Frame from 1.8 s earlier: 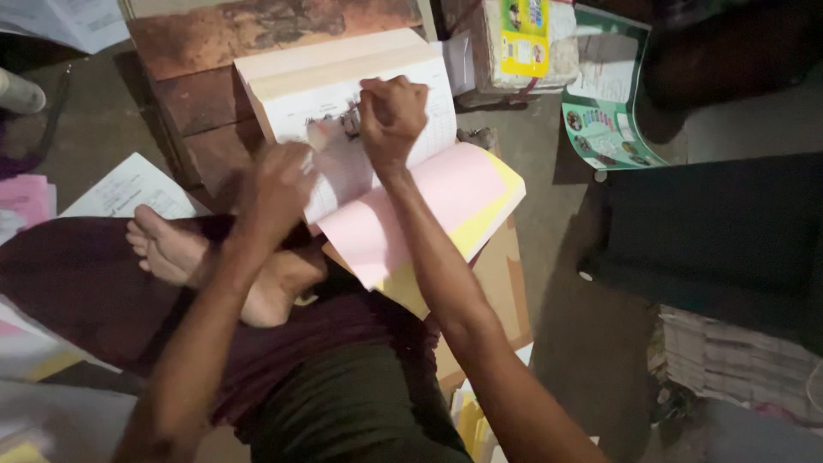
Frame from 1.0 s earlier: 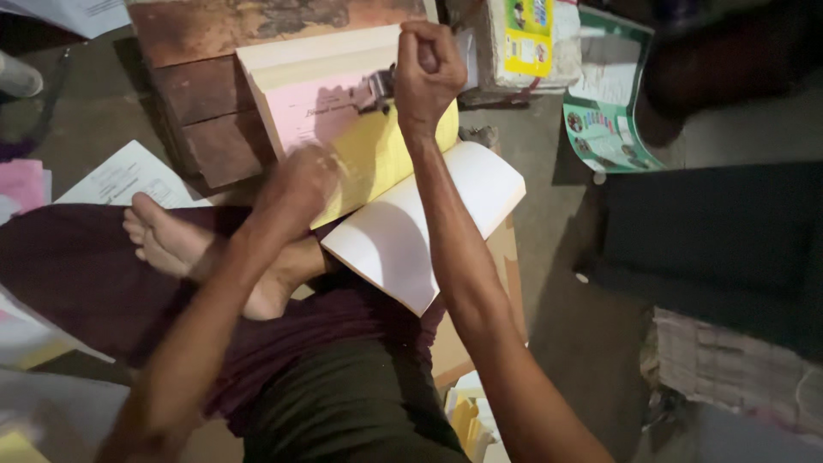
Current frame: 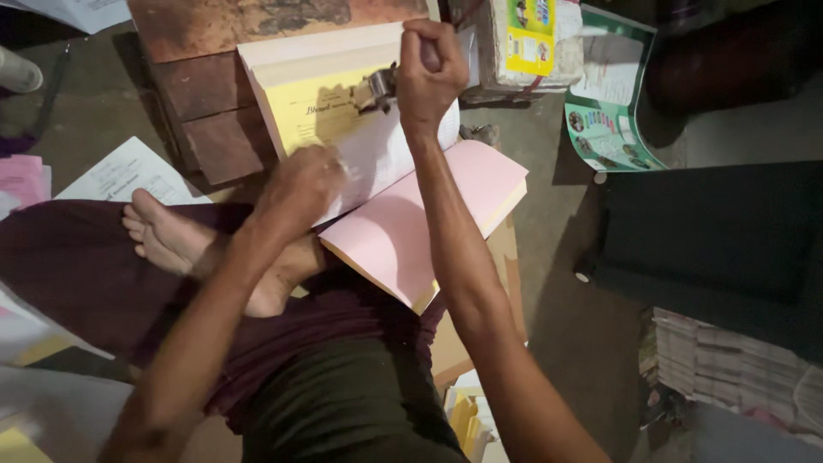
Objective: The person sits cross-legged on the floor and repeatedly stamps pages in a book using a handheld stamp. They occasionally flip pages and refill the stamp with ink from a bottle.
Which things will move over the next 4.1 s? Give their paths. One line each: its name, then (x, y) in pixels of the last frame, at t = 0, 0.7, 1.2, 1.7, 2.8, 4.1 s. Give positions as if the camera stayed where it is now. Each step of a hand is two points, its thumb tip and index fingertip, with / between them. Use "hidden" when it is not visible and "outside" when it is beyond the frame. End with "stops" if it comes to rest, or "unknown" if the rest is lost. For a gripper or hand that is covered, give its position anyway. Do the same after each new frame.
metal numbering stamp: (387, 84) (361, 113) (362, 106) (360, 109) (353, 111) (360, 118)
left hand: (343, 168)/(344, 165) (331, 174)/(328, 157) (334, 167)/(338, 151) (332, 169)/(328, 157) (302, 144)/(284, 122) (369, 207)/(369, 201)
right hand: (401, 33)/(400, 29) (362, 79)/(365, 77) (365, 65)/(369, 68) (365, 71)/(367, 72) (353, 75)/(356, 74) (370, 79)/(365, 75)

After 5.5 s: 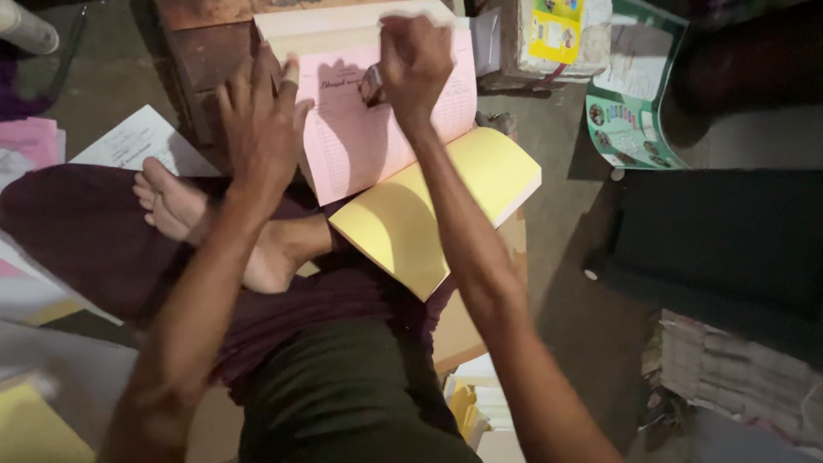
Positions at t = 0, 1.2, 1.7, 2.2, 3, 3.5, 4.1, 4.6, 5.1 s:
metal numbering stamp: (377, 81) (393, 66) (407, 77) (371, 90) (388, 80) (391, 72) (369, 86) stops
left hand: (308, 111)/(293, 76) (347, 162)/(345, 159) (379, 213)/(368, 213) (303, 112)/(290, 88) (368, 184)/(365, 180) (367, 184)/(367, 177) (355, 177)/(352, 168) (358, 175)/(361, 168) (357, 172)/(354, 163)
right hand: (389, 31)/(388, 29) (417, 11)/(423, 11) (434, 30)/(431, 21) (385, 42)/(386, 38) (406, 25)/(404, 24) (409, 13)/(409, 12) (383, 39)/(385, 35) stops

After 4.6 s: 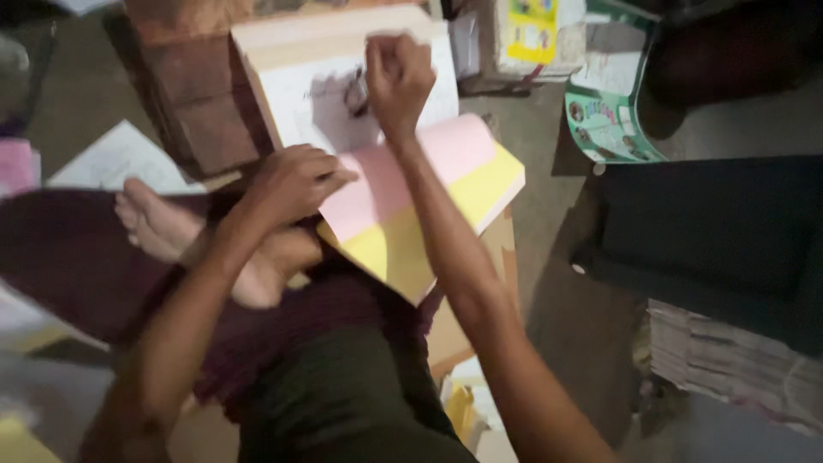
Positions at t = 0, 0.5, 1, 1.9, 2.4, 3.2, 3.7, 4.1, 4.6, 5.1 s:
metal numbering stamp: (361, 91) (360, 94) (365, 83) (383, 77) (380, 77) (354, 93) (354, 94) (362, 95) (363, 100) (357, 107)
left hand: (346, 184)/(349, 177) (345, 181)/(342, 172) (349, 175)/(349, 170) (341, 166)/(344, 158) (346, 172)/(342, 162) (293, 129)/(276, 94) (294, 127)/(280, 97) (320, 137)/(311, 109) (331, 151)/(327, 129) (328, 161)/(317, 142)
right hand: (378, 44)/(379, 42) (372, 46)/(374, 44) (379, 36)/(382, 33) (401, 19)/(400, 17) (396, 24)/(394, 20) (356, 60)/(358, 63) (358, 62)/(360, 61) (367, 50)/(368, 49) (370, 59)/(371, 56) (360, 63)/(363, 62)

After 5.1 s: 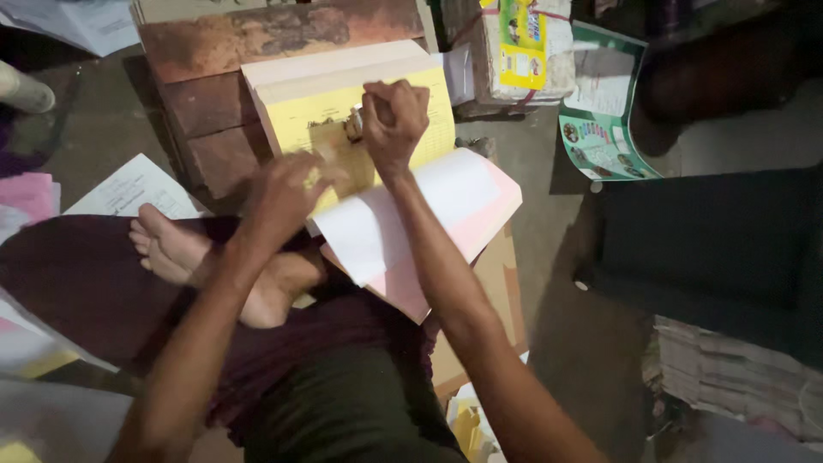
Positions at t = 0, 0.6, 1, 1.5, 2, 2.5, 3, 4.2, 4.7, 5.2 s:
left hand: (332, 174)/(321, 156) (299, 141)/(285, 106) (335, 175)/(336, 156) (333, 178)/(322, 161) (334, 166)/(329, 154) (343, 169)/(337, 152) (346, 182)/(334, 175) (299, 127)/(281, 100) (300, 129)/(287, 104) (299, 127)/(286, 111)
right hand: (363, 80)/(366, 79) (358, 81)/(360, 79) (366, 74)/(368, 73) (367, 72)/(366, 70) (374, 67)/(374, 66) (372, 66)/(375, 65) (367, 74)/(368, 71) stops

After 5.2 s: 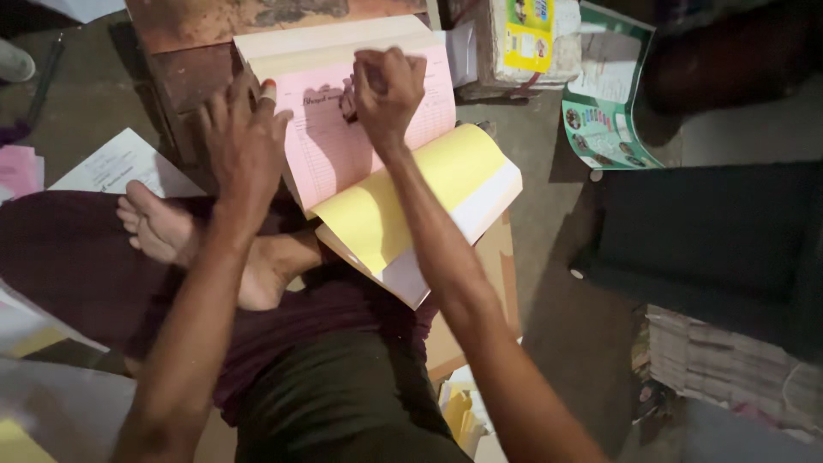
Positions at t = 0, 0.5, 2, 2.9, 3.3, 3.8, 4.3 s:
left hand: (290, 120)/(277, 104) (293, 125)/(277, 96) (291, 129)/(272, 95) (317, 140)/(303, 117) (350, 187)/(348, 180) (349, 200)/(343, 197) (346, 196)/(344, 191)
right hand: (354, 62)/(358, 61) (356, 61)/(361, 60) (353, 69)/(356, 67) (360, 67)/(361, 65) (369, 47)/(372, 45) stops

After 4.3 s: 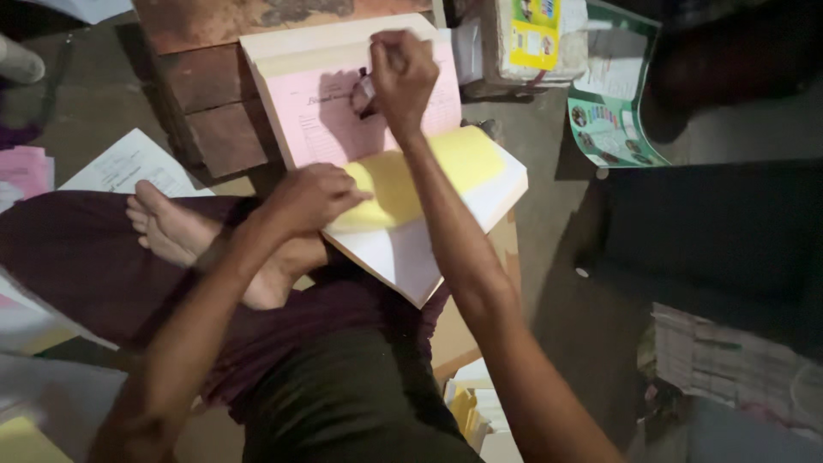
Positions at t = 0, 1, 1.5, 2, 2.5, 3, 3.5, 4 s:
left hand: (356, 197)/(354, 192) (353, 195)/(346, 190) (363, 195)/(350, 198) (353, 181)/(360, 176) (361, 208)/(360, 206) (355, 199)/(350, 192) (355, 189)/(355, 185) (357, 186)/(353, 187)
right hand: (382, 51)/(384, 50) (386, 43)/(389, 42) (390, 45)/(391, 41) (396, 39)/(398, 37) (393, 53)/(395, 52) (388, 49)/(390, 49) (391, 42)/(394, 44) (394, 37)/(397, 39)

